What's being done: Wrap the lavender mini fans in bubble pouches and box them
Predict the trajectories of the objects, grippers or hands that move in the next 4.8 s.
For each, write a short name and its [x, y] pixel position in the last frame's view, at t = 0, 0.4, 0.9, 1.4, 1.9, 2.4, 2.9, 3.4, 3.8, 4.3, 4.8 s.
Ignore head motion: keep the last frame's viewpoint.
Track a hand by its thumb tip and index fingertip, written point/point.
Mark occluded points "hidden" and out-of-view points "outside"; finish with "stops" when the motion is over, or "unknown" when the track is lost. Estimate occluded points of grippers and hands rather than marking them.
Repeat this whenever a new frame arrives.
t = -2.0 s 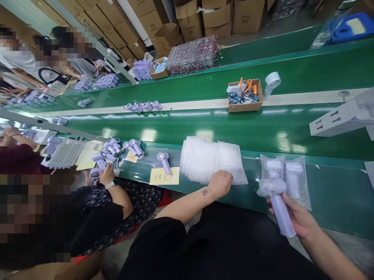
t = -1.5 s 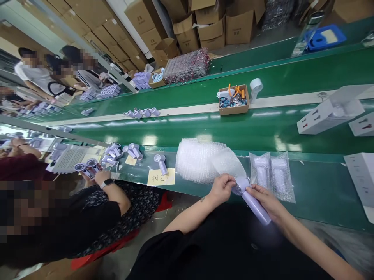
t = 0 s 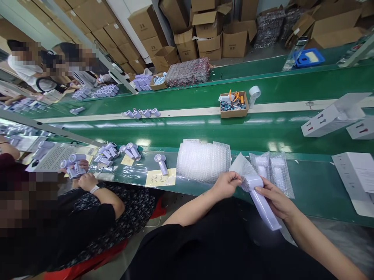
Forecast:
lavender mini fan: [261, 200] [257, 193] [258, 194] [263, 203] [258, 194] [249, 189] [267, 192] [255, 175] [249, 166] [243, 163] [243, 163]
lavender mini fan: [161, 163] [161, 163] [161, 163] [161, 163] [161, 163] [161, 163] [161, 163] [161, 163] [177, 155] [232, 178] [221, 182]
clear bubble pouch: [243, 169] [240, 159] [231, 161] [239, 160] [246, 175] [245, 176] [259, 191] [251, 176] [247, 168] [243, 164] [243, 164]
left hand: [241, 184]/[242, 185] [237, 170]/[239, 172] [251, 183]/[247, 171] [254, 193]/[255, 194] [248, 184]/[246, 178] [246, 180]/[242, 180] [251, 201]/[255, 189] [177, 161]/[174, 161] [180, 163]/[181, 165] [197, 145]/[197, 144] [197, 152]/[199, 151]
right hand: [256, 186]/[251, 177] [254, 183]/[254, 169] [256, 183]/[254, 174] [256, 187]/[257, 177] [257, 183]/[258, 184] [255, 185]/[261, 192] [280, 192]/[276, 194] unknown

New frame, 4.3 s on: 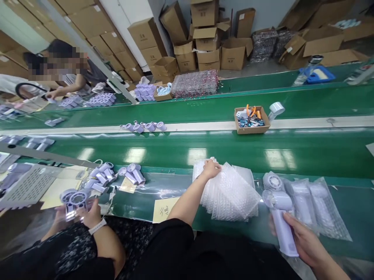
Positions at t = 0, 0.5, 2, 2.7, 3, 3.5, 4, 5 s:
lavender mini fan: [282, 220] [268, 227] [310, 262] outside outside outside outside outside
clear bubble pouch: [235, 189] [234, 183] [257, 189] [327, 218] outside outside outside outside
left hand: [220, 168]/[219, 167] [225, 180]/[226, 178] [281, 234]/[274, 210] [362, 279]/[372, 272] outside outside outside outside
right hand: [283, 213]/[274, 213] [267, 221]/[262, 211] [316, 263]/[285, 221] [367, 279]/[365, 271] outside outside outside outside

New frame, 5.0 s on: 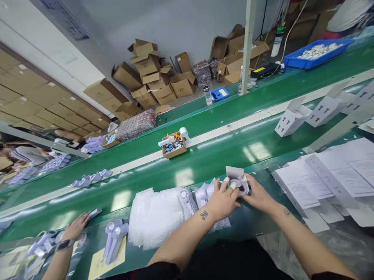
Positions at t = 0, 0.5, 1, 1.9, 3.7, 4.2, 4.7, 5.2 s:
lavender mini fan: [236, 185] [251, 133] [254, 130] hidden hidden hidden hidden hidden
bubble-wrapped lavender fan: [216, 198] [217, 195] [234, 188] [236, 180] [225, 144] hidden hidden hidden
bubble-wrapped lavender fan: [202, 198] [202, 198] [202, 198] [202, 198] [217, 193] [199, 193] [203, 199] [208, 208]
clear bubble pouch: [236, 185] [251, 133] [254, 130] hidden hidden hidden hidden hidden
small white product box: [238, 183] [249, 135] [269, 132] stops
small white product box: hidden hidden hidden [241, 192] [224, 146] stops
small white product box: hidden hidden hidden hidden [264, 197] [218, 191] [215, 207] [214, 205]
left hand: [242, 204]/[241, 186] [223, 216]/[228, 214] [228, 196]/[229, 190] [238, 179]/[232, 171] [211, 180]/[208, 177] [195, 190]/[190, 184] [209, 205]/[204, 196] [220, 223]/[217, 205]
right hand: [240, 194]/[240, 179] [256, 137]/[255, 128] unknown

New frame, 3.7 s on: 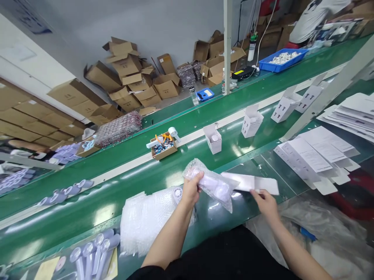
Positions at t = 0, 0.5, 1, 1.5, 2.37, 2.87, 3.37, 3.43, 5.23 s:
lavender mini fan: [178, 194] [178, 194] [178, 194] [178, 194] [184, 199] [183, 193] [213, 177] [214, 180] hidden
bubble-wrapped lavender fan: [210, 184] [194, 184] [198, 190] [203, 199] [187, 150] [195, 148] [195, 148] [195, 148] hidden
clear bubble pouch: [178, 196] [178, 196] [178, 196] [178, 196] [184, 200] [183, 193] [212, 178] [213, 180] hidden
small white product box: [251, 184] [205, 191] [203, 202] [197, 201] [174, 152] [162, 177] stops
small white product box: hidden hidden hidden hidden hidden [294, 159] [234, 182] [229, 181] [188, 154]
left hand: [204, 171]/[201, 170] [190, 182]/[184, 178] [204, 195]/[198, 188] [216, 211]/[211, 196] [196, 211]/[199, 209] [184, 190]/[181, 187] [196, 175]/[196, 175] [199, 176]/[199, 175] unknown
right hand: [252, 190]/[258, 193] [213, 196]/[212, 188] [206, 209]/[206, 195] [211, 211]/[208, 194] [192, 157]/[187, 148] [309, 173]/[321, 179] [237, 195]/[237, 187] [230, 195]/[229, 187] [154, 224]/[160, 218]

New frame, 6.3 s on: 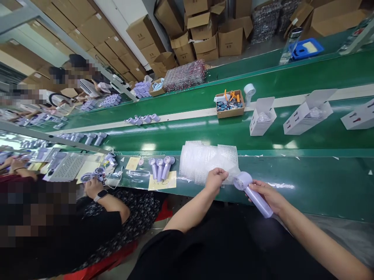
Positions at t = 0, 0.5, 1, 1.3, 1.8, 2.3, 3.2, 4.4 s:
lavender mini fan: [252, 193] [250, 206] [237, 204] [236, 209] [240, 210] [254, 219] outside outside
clear bubble pouch: [225, 166] [238, 169] [237, 169] [235, 170] [234, 167] [259, 203] [357, 187] [320, 167]
small white product box: hidden hidden hidden hidden hidden hidden outside [330, 167]
left hand: [231, 176]/[229, 177] [235, 177]/[234, 175] [233, 173]/[231, 177] [232, 182]/[232, 182] [242, 193]/[245, 193] [255, 196]/[255, 196] [345, 179]/[344, 179] [319, 181]/[324, 166]
right hand: [247, 184]/[245, 182] [249, 193]/[245, 180] [245, 193]/[240, 182] [244, 190]/[243, 186] [247, 187]/[252, 182] [268, 203]/[270, 208] outside [308, 181]/[314, 171]

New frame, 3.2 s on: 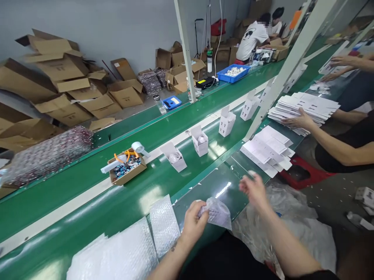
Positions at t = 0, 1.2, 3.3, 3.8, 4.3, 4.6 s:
lavender mini fan: [214, 212] [197, 206] hidden hidden hidden hidden
lavender mini fan: outside outside outside outside [182, 265] outside
clear bubble pouch: [215, 212] [197, 206] hidden hidden hidden hidden
small white product box: [257, 158] [196, 208] [152, 179] stops
stack of flat white boxes: [270, 148] [270, 148] hidden [214, 190] stops
left hand: [208, 210]/[210, 208] [198, 225]/[196, 206] [135, 220]/[138, 211] outside [148, 276]/[153, 271] [161, 258]/[164, 256]
right hand: [241, 178]/[246, 175] [200, 222]/[197, 211] unknown

